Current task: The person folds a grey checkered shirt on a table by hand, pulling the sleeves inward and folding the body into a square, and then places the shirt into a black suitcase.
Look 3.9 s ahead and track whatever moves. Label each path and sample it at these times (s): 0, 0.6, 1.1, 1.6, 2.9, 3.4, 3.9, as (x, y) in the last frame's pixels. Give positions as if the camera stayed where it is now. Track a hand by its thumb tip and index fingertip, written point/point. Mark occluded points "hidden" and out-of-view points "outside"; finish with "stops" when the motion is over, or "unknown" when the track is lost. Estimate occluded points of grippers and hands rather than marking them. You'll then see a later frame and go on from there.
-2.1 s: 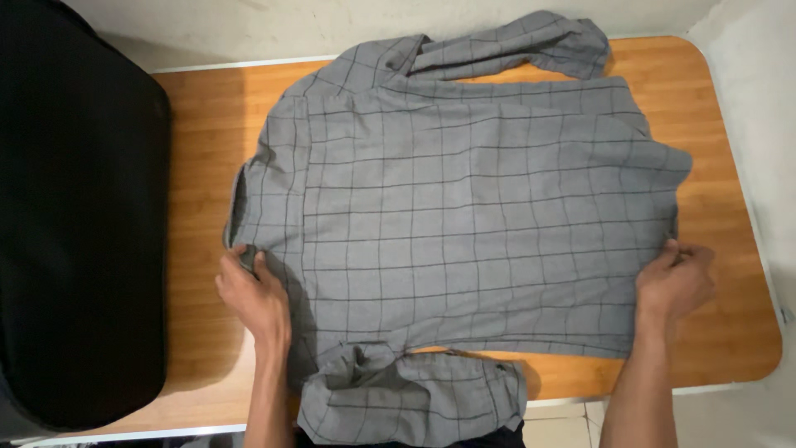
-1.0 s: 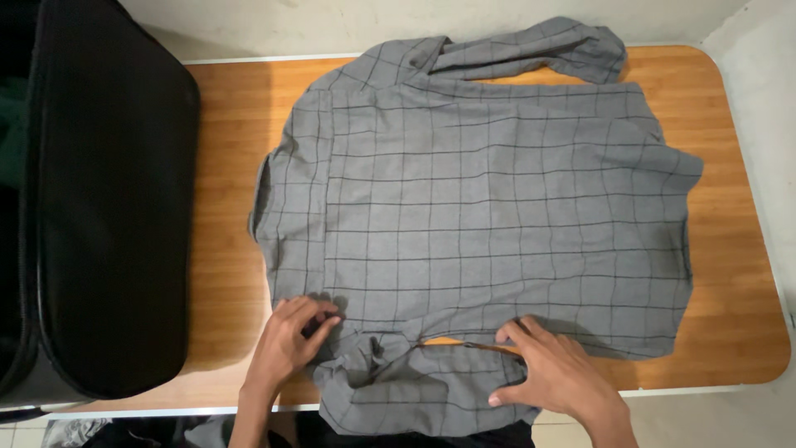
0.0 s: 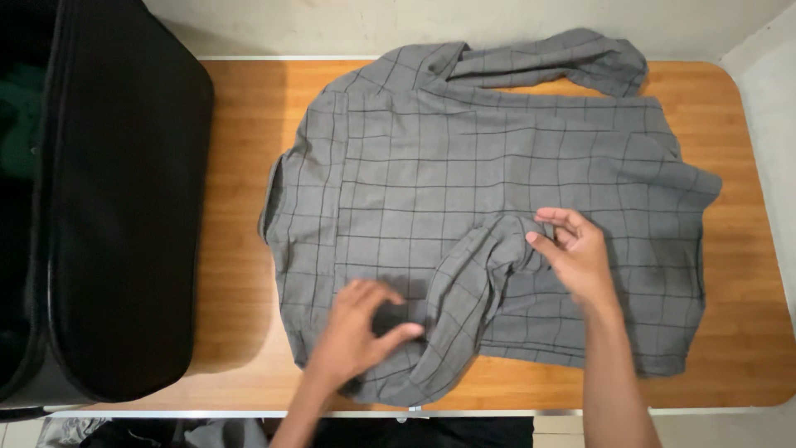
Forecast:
grey checkered shirt: (488, 221) (490, 220) (486, 223) (488, 226) (470, 220) (461, 215) (457, 220)
left hand: (418, 332)/(396, 303) (465, 301)/(454, 283) (456, 296)/(452, 279) (431, 375)/(416, 309) (316, 270)/(316, 282) (319, 303)/(322, 296) (311, 259)/(314, 253)
right hand: (530, 237)/(534, 217) (494, 293)/(493, 268) (498, 282)/(503, 269) (557, 248)/(561, 234) (477, 108)/(480, 138) (482, 71)/(514, 43) (413, 140)/(430, 155)

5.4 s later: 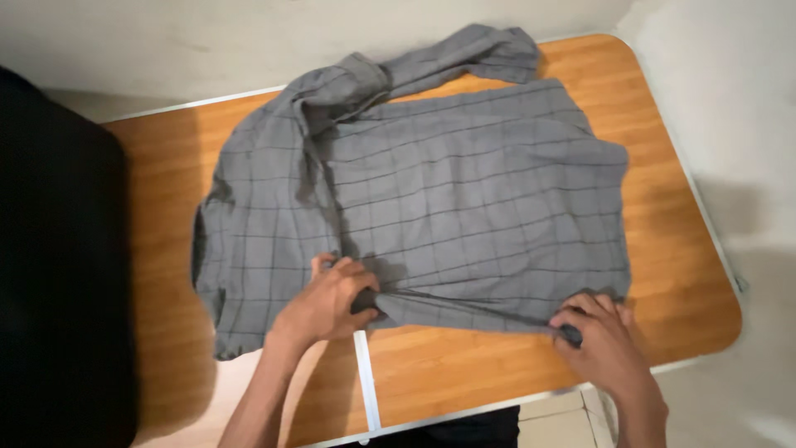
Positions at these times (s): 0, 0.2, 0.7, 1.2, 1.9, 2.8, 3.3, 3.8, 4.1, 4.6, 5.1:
grey checkered shirt: (423, 214) (419, 211) (424, 209) (426, 209) (426, 210) (453, 200) (454, 205) (439, 211) (432, 212) stops
left hand: (370, 317)/(374, 293) (363, 313)/(359, 286) (360, 305)/(344, 275) (372, 338)/(354, 291) (371, 329)/(358, 303) (541, 279)/(546, 265) (548, 314)/(547, 293) (530, 291)/(516, 241) (527, 303)/(513, 248) (455, 277)/(451, 260) (438, 257)/(429, 251)
right hand: (551, 341)/(554, 323) (600, 317)/(593, 302) (616, 220)/(629, 192) (583, 264)/(611, 192) (639, 228)/(651, 239) (620, 264)/(652, 248) (686, 279)/(699, 251) (636, 264)/(632, 267) (642, 256)/(657, 281) (620, 233)/(633, 206) (625, 244)/(636, 234)

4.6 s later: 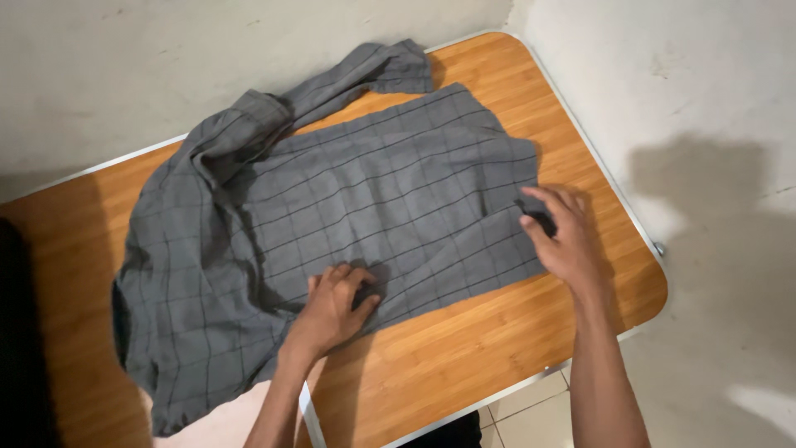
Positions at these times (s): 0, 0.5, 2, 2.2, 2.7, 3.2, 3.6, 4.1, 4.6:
grey checkered shirt: (342, 234) (343, 231) (348, 236) (343, 237) (332, 241) (329, 256) (317, 264) (304, 260) (284, 260)
left hand: (375, 294)/(370, 277) (352, 278)/(344, 274) (339, 308)/(315, 297) (329, 307)/(299, 282) (190, 352)/(148, 346) (171, 419)/(131, 379) (175, 403)/(135, 375) (180, 400)/(134, 384) (172, 393)/(135, 373)
right hand: (518, 219)/(525, 191) (530, 226)/(538, 214) (539, 226)/(546, 220) (533, 223)/(542, 209) (383, 283)/(391, 265) (347, 303)/(371, 288) (330, 299)/(355, 290) (211, 151)/(243, 157) (187, 168)/(232, 173)

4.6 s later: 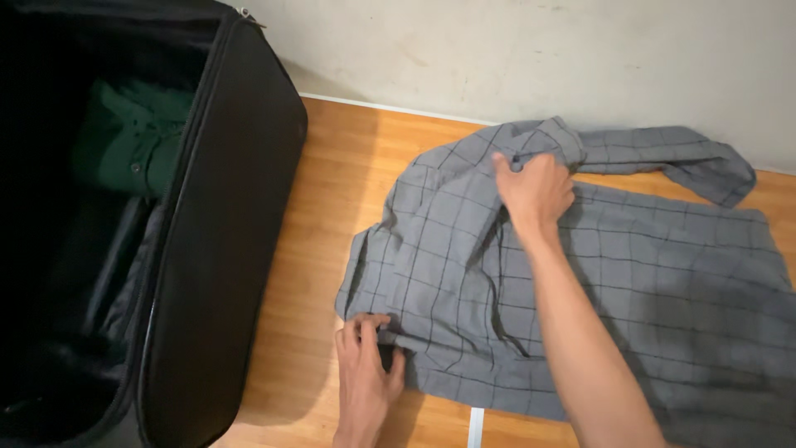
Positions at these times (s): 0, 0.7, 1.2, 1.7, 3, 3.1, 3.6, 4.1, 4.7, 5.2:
grey checkered shirt: (566, 299) (577, 296) (589, 306) (590, 305) (598, 314) (597, 314) (601, 311) (599, 311) (590, 335) (609, 305)
left hand: (396, 352)/(385, 318) (394, 344)/(376, 308) (393, 344)/(383, 314) (392, 347)/(393, 334) (529, 350)/(525, 303) (517, 354)/(512, 305) (508, 361)/(496, 307) (436, 401)/(438, 374) (449, 346)/(438, 335) (606, 216)/(610, 209)
right hand: (495, 159)/(524, 182) (774, 328)/(733, 315) (723, 354)/(794, 335) (728, 349)/outside (556, 350)/(569, 305) (597, 348)/(619, 307) (714, 374)/(763, 342) (674, 439)/(676, 409) (721, 365)/(719, 359) outside

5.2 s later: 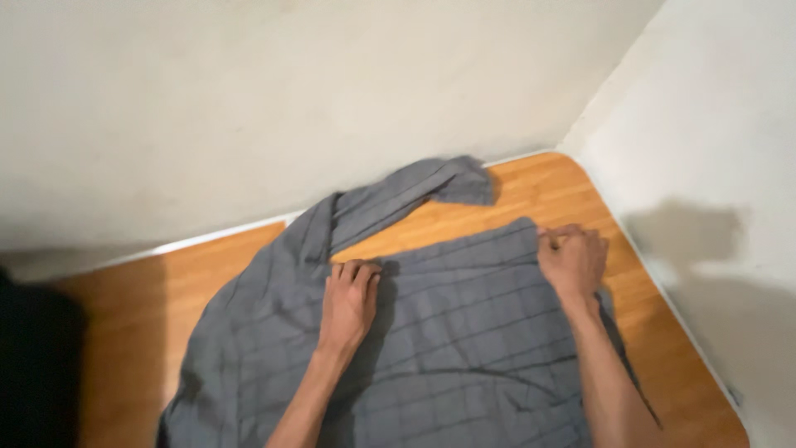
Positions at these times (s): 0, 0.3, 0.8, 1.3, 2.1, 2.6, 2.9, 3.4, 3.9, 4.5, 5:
grey checkered shirt: (417, 355) (415, 346) (412, 352) (415, 359) (395, 370) (391, 374) (387, 389) (396, 422) (400, 415) (391, 406) (382, 428)
left hand: (375, 279)/(376, 272) (390, 278)/(388, 266) (381, 262)/(380, 261) (388, 268)/(378, 250) (238, 308)/(205, 294) (226, 318)/(205, 301) (204, 353)/(191, 324) (210, 418)/(199, 398) (217, 417)/(204, 400) (238, 398)/(227, 389) (229, 417)/(225, 402)
right hand: (545, 227)/(552, 233) (526, 242)/(548, 255) (548, 222)/(557, 208) (525, 225)/(529, 211) (420, 258)/(418, 235) (459, 265)/(447, 249) (492, 277)/(491, 262) (538, 298)/(525, 283) (545, 302)/(541, 289) (292, 247)/(333, 254) (404, 298)/(391, 270)

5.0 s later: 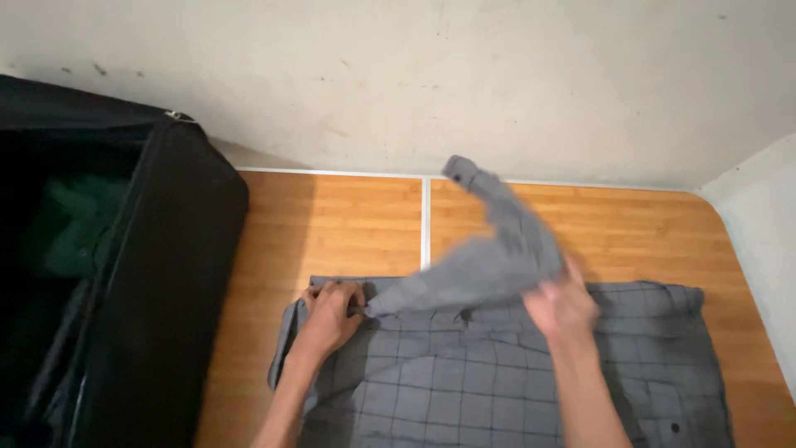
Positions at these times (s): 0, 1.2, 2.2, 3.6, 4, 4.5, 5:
grey checkered shirt: (498, 373) (510, 388) (509, 369) (511, 371) (517, 374) (522, 374) (513, 370)
left hand: (358, 317)/(360, 304) (341, 320)/(348, 316) (348, 315)/(353, 311) (394, 343)/(384, 324) (419, 358)/(403, 327) (420, 348)/(406, 340) (420, 357)/(410, 331)
right hand: (553, 269)/(544, 242) outside (726, 391)/(707, 364) (709, 329)/(703, 340) (712, 325)/(732, 339) (704, 355)/(707, 365) (665, 369)/(686, 354)

